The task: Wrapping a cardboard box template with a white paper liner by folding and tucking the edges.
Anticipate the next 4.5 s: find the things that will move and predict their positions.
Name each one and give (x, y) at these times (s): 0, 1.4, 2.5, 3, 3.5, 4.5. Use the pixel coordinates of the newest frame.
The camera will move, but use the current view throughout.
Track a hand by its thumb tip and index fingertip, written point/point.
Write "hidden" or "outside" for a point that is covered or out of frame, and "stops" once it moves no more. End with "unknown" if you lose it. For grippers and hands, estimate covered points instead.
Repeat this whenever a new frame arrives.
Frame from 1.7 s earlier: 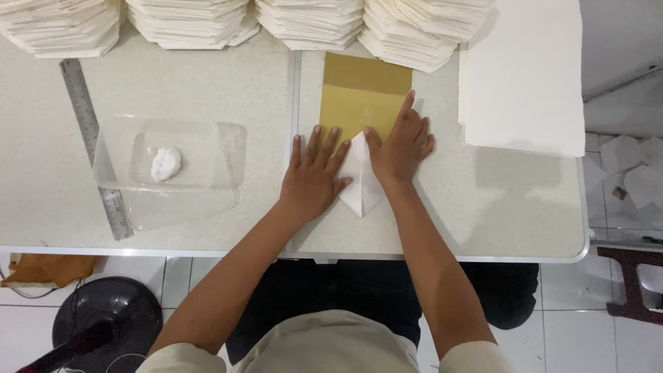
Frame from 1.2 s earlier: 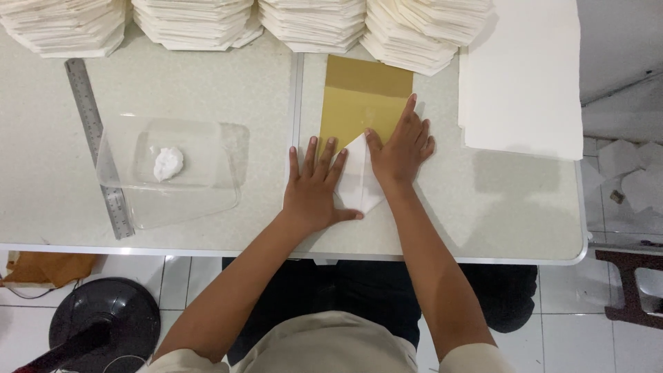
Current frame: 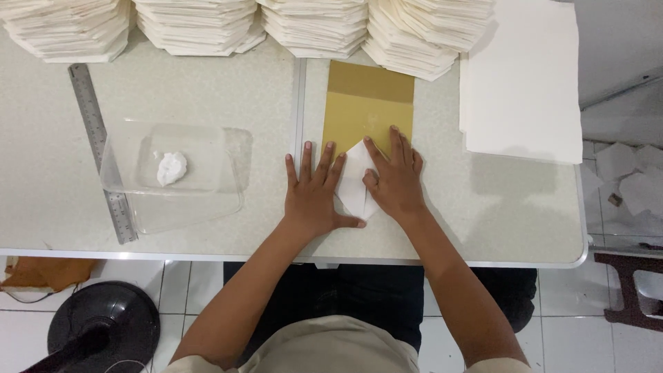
folded white paper liner: (359, 180) (366, 193) (368, 200) stops
left hand: (366, 224)/(343, 155) (348, 167)/(348, 164) (359, 183)/(350, 175) (361, 184)/(349, 159) (362, 184)/(350, 159) (359, 184)/(350, 171)
right hand: (369, 170)/(366, 141) (380, 172)/(387, 136) (358, 195)/(381, 131) (366, 188)/(391, 126) (365, 223)/(362, 196) (384, 195)/(405, 147)

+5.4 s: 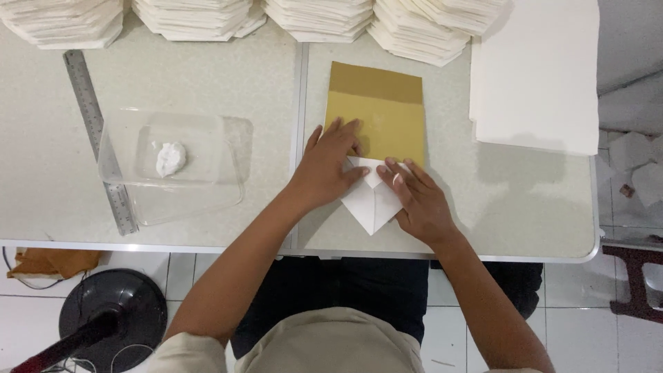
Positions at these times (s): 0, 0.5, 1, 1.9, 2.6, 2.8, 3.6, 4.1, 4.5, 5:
folded white paper liner: (372, 193) (369, 194) (363, 190) (364, 192) (362, 192) (362, 192) (363, 194) (365, 204) (362, 203) (359, 200)
left hand: (367, 174)/(361, 156) (352, 211)/(360, 200) (352, 201)/(348, 196) (353, 190)/(347, 179) (337, 209)/(344, 166) (338, 207)/(342, 171) (351, 191)/(348, 182) (343, 210)/(345, 202) (345, 209)/(342, 204) (349, 208)/(342, 150)
right hand: (390, 197)/(389, 178) (384, 222)/(385, 220) (370, 205)/(381, 170) (363, 188)/(386, 141) (376, 210)/(391, 149) (376, 209)/(388, 150) (366, 193)/(374, 149) (380, 218)/(376, 175) (375, 214)/(372, 178) (360, 214)/(390, 134)

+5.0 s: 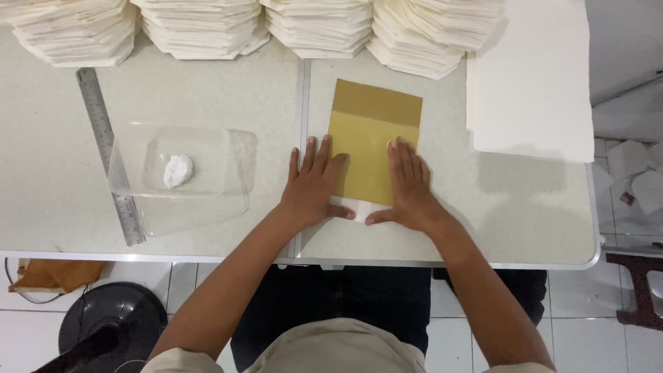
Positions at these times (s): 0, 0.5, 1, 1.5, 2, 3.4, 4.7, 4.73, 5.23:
tan cardboard box template: (373, 145) (385, 171) (418, 152) (422, 149) (420, 156) (392, 171) stops
folded white paper liner: (362, 209) (360, 224) (344, 166) (338, 157) (264, 127) (362, 211) (363, 227) stops
left hand: (352, 218)/(345, 161) (349, 225)/(354, 155) (342, 173)/(335, 180) (318, 170)/(322, 176) (196, 136)/(204, 140) (329, 161)/(332, 132) (336, 173)/(343, 175) (335, 173)/(344, 175) (335, 178)/(341, 183)
right hand: (362, 224)/(391, 145) (397, 128)/(439, 79) (491, 120)/(542, 118) (495, 122)/(533, 126) (488, 123)/(523, 122) (361, 178)/(377, 139) (353, 178)/(342, 118) (354, 179)/(343, 120) (385, 174)/(389, 114)

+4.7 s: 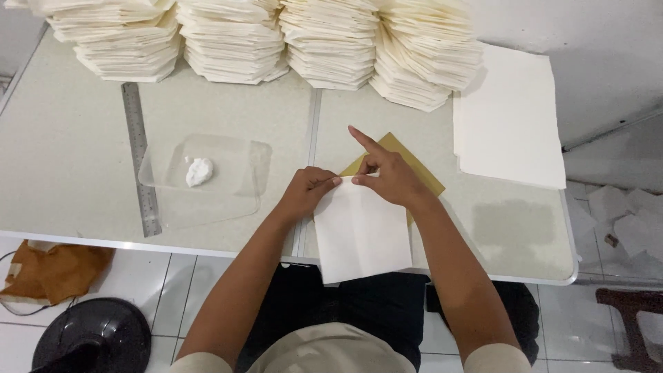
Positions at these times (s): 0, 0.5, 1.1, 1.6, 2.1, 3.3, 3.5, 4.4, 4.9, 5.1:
folded white paper liner: (360, 228) (361, 227) (357, 229) (388, 146) hidden hidden hidden hidden hidden hidden
left hand: (339, 179)/(346, 183) (339, 182)/(344, 187) (343, 179)/(349, 187) (320, 155)/(331, 164) (322, 155)/(332, 166) (326, 155)/(336, 166) (326, 155)/(336, 165) (347, 191)/(351, 174) (350, 192)/(355, 172) (352, 191)/(356, 170)
right hand: (356, 183)/(349, 131) (383, 180)/(387, 130) (365, 196)/(356, 139) (405, 115)/(401, 61) outside (493, 32)/(474, 17) (491, 36)/(503, 38) (450, 151)/(503, 119) (515, 145)/(580, 132) (521, 148)/(592, 133)

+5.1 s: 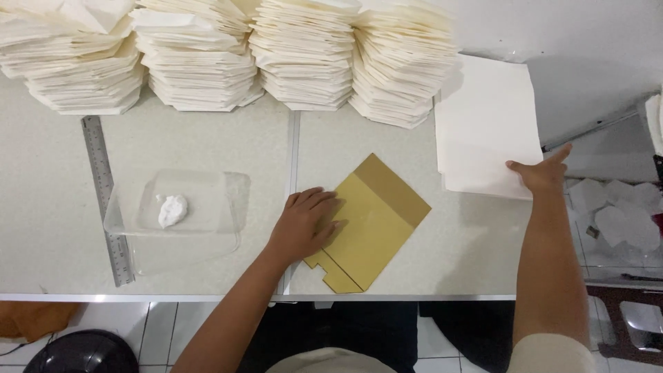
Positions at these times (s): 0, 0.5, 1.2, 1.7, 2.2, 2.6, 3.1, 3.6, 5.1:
tan cardboard box template: (364, 225) (364, 225) (364, 225) (364, 225) (364, 225) (364, 225) (359, 213) (354, 218) (359, 212)
white paper sheet: (489, 126) (489, 126) (489, 126) (489, 126) (489, 126) (491, 125) (498, 155) (418, 253) (467, 236)
left hand: (339, 224)/(341, 200) (338, 223)/(342, 199) (339, 222)/(341, 199) (341, 222)/(342, 201) (341, 221)/(341, 201) (340, 222)/(341, 201) (348, 229)/(332, 189) (375, 285)/(361, 231) (341, 226)/(321, 154)
right hand: (507, 162)/(575, 146) (510, 165)/(571, 144) (515, 173)/(574, 146) (446, 179)/(492, 135) (449, 179)/(488, 135) (476, 174)/(503, 133) (501, 183)/(577, 169) (413, 224)/(486, 210) (523, 221)/(627, 241)

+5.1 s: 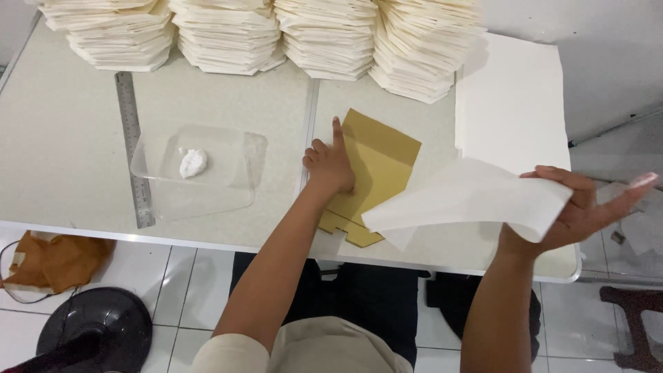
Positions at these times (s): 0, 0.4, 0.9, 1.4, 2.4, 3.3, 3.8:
tan cardboard box template: (370, 179) (377, 180) (357, 156) (168, 105) (369, 169) (363, 164) (363, 165)
white paper sheet: (477, 200) (511, 210) (535, 228) (429, 192) (364, 196) (360, 191) (359, 190)
left hand: (351, 191)/(336, 118) (353, 183)/(344, 153) (323, 161)/(318, 141) (154, 149)/(113, 137) (335, 174)/(326, 152) (331, 165)/(320, 138) (344, 218)/(324, 151)
right hand: (535, 179)/(643, 191) (642, 206)/(607, 200) (543, 105)/(549, 96) (389, 96)/(382, 58) (403, 200)/(435, 158) (381, 228)/(421, 173) (403, 206)/(443, 164)

